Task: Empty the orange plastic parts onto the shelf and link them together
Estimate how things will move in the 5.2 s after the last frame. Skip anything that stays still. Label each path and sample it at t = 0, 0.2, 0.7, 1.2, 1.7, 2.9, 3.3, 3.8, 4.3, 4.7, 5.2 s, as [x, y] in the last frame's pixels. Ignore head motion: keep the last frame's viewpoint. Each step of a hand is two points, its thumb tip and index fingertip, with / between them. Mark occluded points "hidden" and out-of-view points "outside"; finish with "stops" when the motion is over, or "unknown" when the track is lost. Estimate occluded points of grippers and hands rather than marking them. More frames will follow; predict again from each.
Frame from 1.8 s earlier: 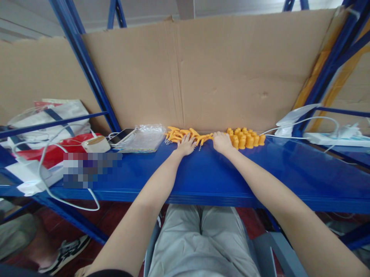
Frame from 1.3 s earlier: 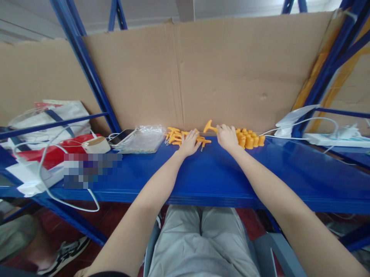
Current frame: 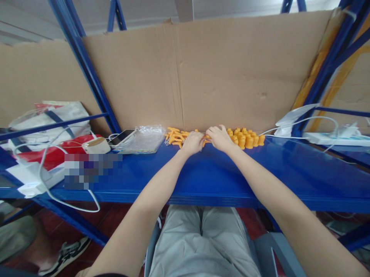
orange T-handle corkscrew: [203, 138] [203, 138] [203, 138] [202, 139] [203, 137] [197, 134] stops
orange plastic sleeve cap: [209, 137] [209, 138] [209, 138] [208, 138] [211, 136] [222, 131] [223, 136] [224, 137] [224, 137] [224, 137] hidden
left hand: [204, 139]/[204, 140] [204, 139]/[204, 141] [203, 140]/[204, 140] [203, 139]/[202, 141] [204, 139]/[207, 137] [194, 135]/[198, 135] [193, 138]/[198, 137] [197, 144]/[200, 140] [186, 140]/[188, 134] [192, 145]/[200, 141] [192, 143]/[196, 141]
right hand: [210, 136]/[206, 136] [209, 138]/[206, 136] [211, 137]/[206, 137] [211, 137]/[207, 137] [213, 134]/[208, 132] [220, 132]/[222, 130] [220, 137]/[224, 138] [223, 142]/[226, 135] [225, 139]/[227, 135] [225, 139]/[227, 136] [222, 142]/[224, 139]

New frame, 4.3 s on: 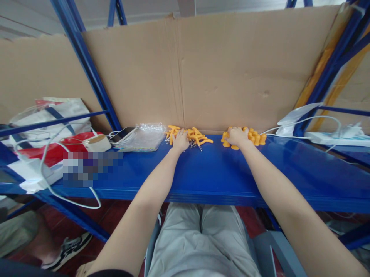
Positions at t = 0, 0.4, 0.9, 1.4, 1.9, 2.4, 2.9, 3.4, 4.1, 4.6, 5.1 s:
orange T-handle corkscrew: hidden hidden [187, 137] [192, 137] [197, 135] [199, 134] [201, 136] [200, 134] stops
orange plastic sleeve cap: hidden [226, 144] [224, 143] [222, 141] [221, 134] [221, 133] [214, 133] [212, 133] stops
left hand: [186, 138]/[189, 132] [192, 143]/[200, 140] [192, 141]/[196, 139] [195, 139]/[195, 138] [198, 137]/[199, 135] [198, 136]/[199, 134] [200, 136]/[200, 133] [198, 135]/[199, 130] [196, 135]/[197, 130] stops
right hand: [226, 137]/[227, 133] [226, 137]/[228, 134] [223, 140]/[225, 137] [220, 143]/[221, 139] [223, 135]/[217, 133] [225, 134]/[218, 132] [216, 134]/[209, 131] [213, 134]/[208, 129] [214, 134]/[208, 124] [212, 128]/[212, 131] [213, 131]/[214, 131]

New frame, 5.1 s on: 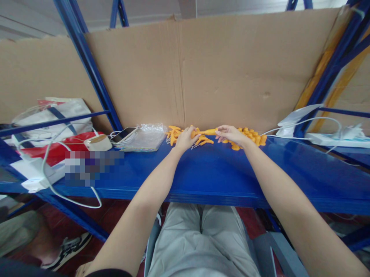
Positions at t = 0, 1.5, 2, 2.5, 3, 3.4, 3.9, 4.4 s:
left hand: [198, 134]/[197, 132] [200, 134]/[197, 131] [200, 134]/[197, 131] [201, 134]/[198, 131] [200, 134]/[197, 131] [201, 135]/[198, 131] [201, 137]/[199, 133] [206, 141]/[209, 133]
right hand: [214, 132]/[215, 132] [213, 126]/[220, 134] [213, 127]/[217, 134] [216, 123]/[216, 135] [214, 129]/[216, 133] [214, 128]/[218, 134] [212, 140]/[212, 137] [207, 140]/[206, 139]

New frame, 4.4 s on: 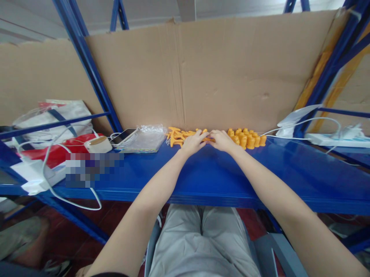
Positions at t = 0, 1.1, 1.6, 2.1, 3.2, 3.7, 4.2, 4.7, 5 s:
orange T-handle corkscrew: [204, 133] [224, 121] stops
orange plastic sleeve cap: [212, 139] [220, 132] [223, 133] stops
orange T-handle corkscrew: hidden [206, 142] [206, 142] [206, 142] [205, 143] [209, 147] [208, 148] [206, 151] [207, 151]
orange plastic sleeve cap: hidden hidden hidden hidden [222, 145] [221, 146] [216, 143] [213, 145] [217, 143]
left hand: [206, 142]/[208, 134] [202, 138]/[206, 129] [202, 138]/[206, 130] [203, 140]/[206, 135] [201, 147]/[203, 149] [205, 147]/[209, 147] [199, 147]/[205, 143] [202, 149]/[208, 147] [203, 151]/[205, 151]
right hand: [207, 141]/[206, 140] [218, 120]/[221, 120] [222, 121]/[222, 123] [223, 130]/[222, 129] [221, 139]/[220, 140] [217, 142]/[219, 139] [212, 149]/[214, 148] [210, 149]/[208, 148] [218, 147]/[216, 144]

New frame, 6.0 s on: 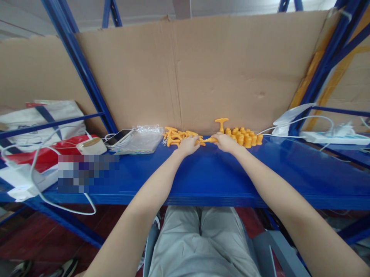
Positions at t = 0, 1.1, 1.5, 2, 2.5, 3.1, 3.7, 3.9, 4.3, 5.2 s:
left hand: [198, 144]/[198, 140] [195, 142]/[195, 137] [195, 140]/[195, 136] [195, 140]/[195, 136] [199, 140]/[197, 136] [197, 139]/[195, 135] stops
right hand: [215, 142]/[210, 138] [213, 141]/[207, 130] [213, 132]/[211, 133] [211, 134]/[214, 137] [213, 128]/[216, 139] [211, 136]/[214, 138] [212, 134]/[212, 134] [212, 129]/[214, 138] stops

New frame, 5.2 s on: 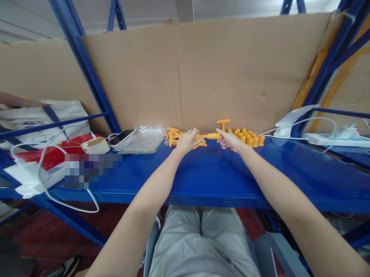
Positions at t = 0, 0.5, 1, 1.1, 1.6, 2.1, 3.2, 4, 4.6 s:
orange T-handle corkscrew: [200, 136] [201, 137] [205, 135] [209, 131] [218, 123] [217, 124] stops
orange plastic sleeve cap: [214, 136] [213, 140] [214, 140] [218, 143] [219, 134] [218, 134] [214, 134] stops
left hand: [201, 139]/[198, 134] [201, 140]/[199, 135] [203, 139]/[206, 129] [201, 137]/[204, 127] [199, 139]/[203, 133] [199, 139]/[203, 134] [200, 140]/[204, 136] stops
right hand: [215, 128]/[218, 139] [211, 134]/[213, 138] [209, 139]/[209, 140] [211, 137]/[211, 138] [216, 128]/[218, 129] [216, 128]/[217, 129] stops

